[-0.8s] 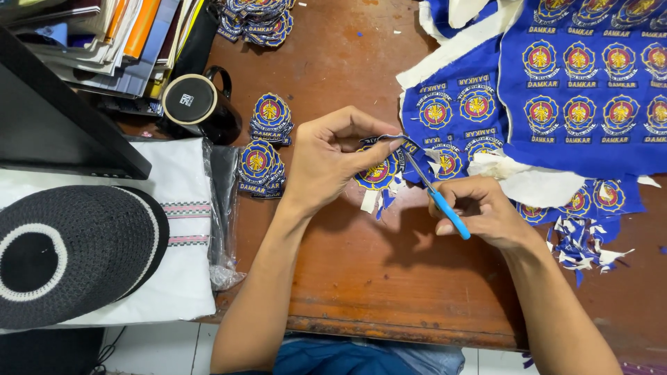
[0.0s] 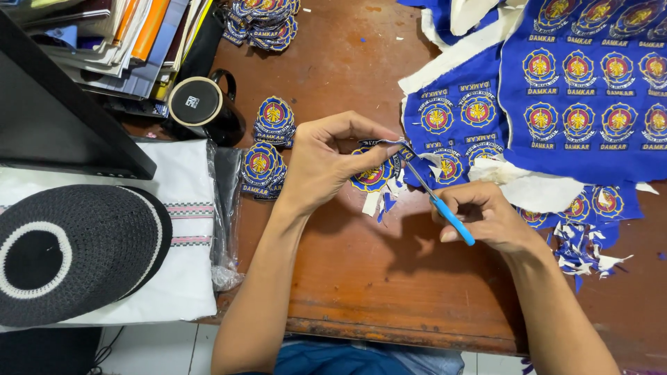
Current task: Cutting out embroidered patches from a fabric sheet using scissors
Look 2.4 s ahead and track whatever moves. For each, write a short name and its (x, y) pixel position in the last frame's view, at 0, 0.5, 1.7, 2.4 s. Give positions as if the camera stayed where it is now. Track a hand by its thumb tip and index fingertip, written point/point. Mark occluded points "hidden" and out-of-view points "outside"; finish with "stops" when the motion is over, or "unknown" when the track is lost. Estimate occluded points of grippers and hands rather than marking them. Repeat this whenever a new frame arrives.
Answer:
right hand: (432, 240)/(454, 234) (433, 241)/(451, 235) (427, 238)/(449, 234) (422, 230)/(443, 226)

